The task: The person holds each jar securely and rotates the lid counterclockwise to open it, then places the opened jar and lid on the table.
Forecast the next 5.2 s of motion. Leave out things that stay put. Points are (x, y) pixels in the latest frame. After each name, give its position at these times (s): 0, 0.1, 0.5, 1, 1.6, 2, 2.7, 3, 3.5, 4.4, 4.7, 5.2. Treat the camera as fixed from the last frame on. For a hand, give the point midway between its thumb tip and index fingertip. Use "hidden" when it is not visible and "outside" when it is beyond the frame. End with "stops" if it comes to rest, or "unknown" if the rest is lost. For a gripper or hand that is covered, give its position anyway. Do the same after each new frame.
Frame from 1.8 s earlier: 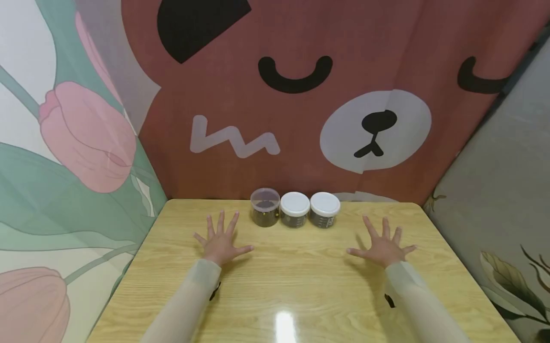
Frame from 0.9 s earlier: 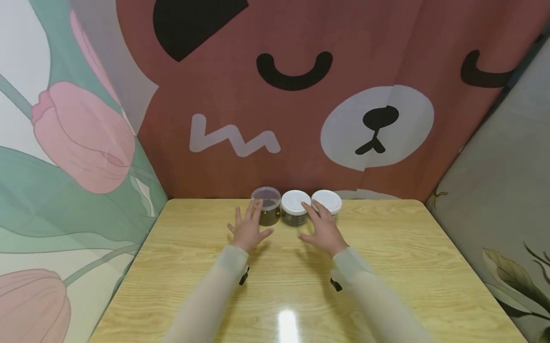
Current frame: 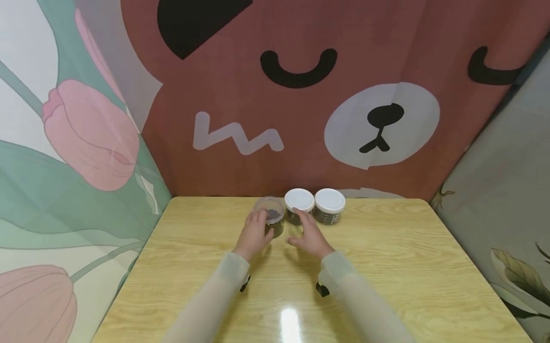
clear plastic jar with dark contents: (272, 221) (273, 224) (280, 239) (284, 246) (285, 253) (287, 256) (290, 257) stops
clear plastic lid: (270, 210) (271, 213) (279, 229) (284, 238) (286, 245) (287, 248) stops
left hand: (273, 224) (273, 227) (280, 241) (283, 249) (287, 252) (291, 249) (296, 249) stops
right hand: (293, 224) (293, 226) (291, 233) (288, 244) (289, 251) (289, 254) (291, 254) stops

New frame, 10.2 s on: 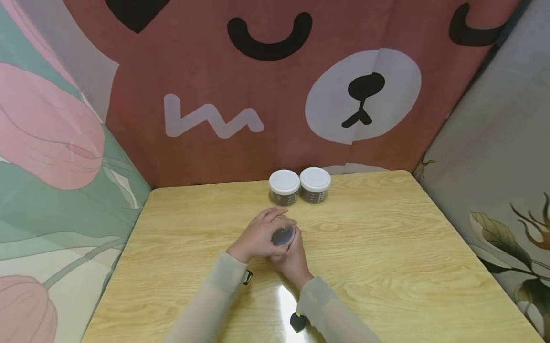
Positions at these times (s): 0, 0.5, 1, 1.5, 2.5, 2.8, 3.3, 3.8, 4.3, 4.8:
clear plastic lid: (279, 232) (279, 229) (279, 228) (279, 232) (279, 229) (280, 229) (279, 231) (280, 229) (280, 227) (276, 218)
left hand: (293, 236) (295, 231) (293, 225) (293, 241) (294, 223) (297, 223) (289, 241) (291, 236) (294, 229) (288, 217)

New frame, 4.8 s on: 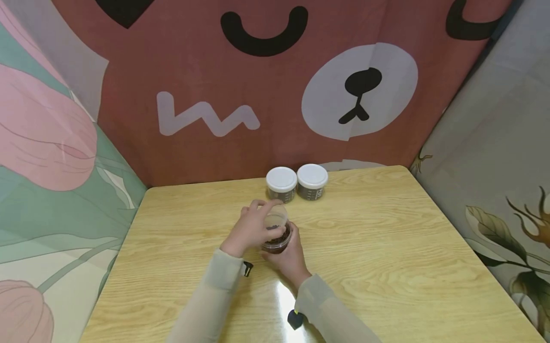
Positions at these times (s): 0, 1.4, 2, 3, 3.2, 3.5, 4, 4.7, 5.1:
clear plastic lid: (273, 216) (207, 232) (183, 229) (194, 228) stops
left hand: (285, 215) (197, 221) (183, 223) (184, 230) (184, 230) (186, 232) (186, 227) (248, 230) (268, 235)

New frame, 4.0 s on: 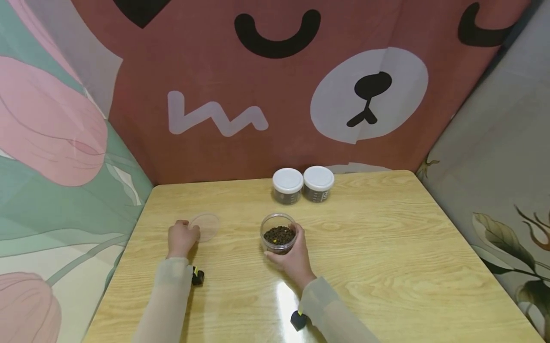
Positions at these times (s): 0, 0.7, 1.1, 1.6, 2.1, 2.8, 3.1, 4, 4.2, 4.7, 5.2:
clear plastic jar with dark contents: (278, 234) (278, 234) (278, 233) (270, 227) (260, 222) (253, 212) (245, 204) (240, 191) stops
left hand: (192, 225) (255, 230) (274, 236) (269, 229) (259, 222) (248, 213) (241, 208) (236, 196) stops
right hand: (281, 238) (281, 237) (282, 237) (275, 230) (267, 225) (260, 214) (256, 207) (252, 193) (251, 192) (251, 194) (266, 199)

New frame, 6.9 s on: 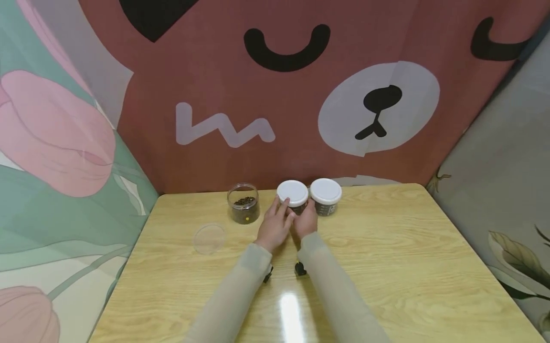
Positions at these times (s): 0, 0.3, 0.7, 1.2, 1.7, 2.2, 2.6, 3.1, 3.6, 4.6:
jar with white lid: (293, 198) (291, 203) (289, 209) (289, 222) (290, 233) (292, 242) stops
left hand: (292, 206) (290, 211) (288, 218) (287, 219) (289, 229) (290, 239) (297, 242) (302, 242) (302, 240) (300, 234)
right hand: (299, 203) (298, 207) (296, 214) (297, 226) (297, 234) (294, 242) stops

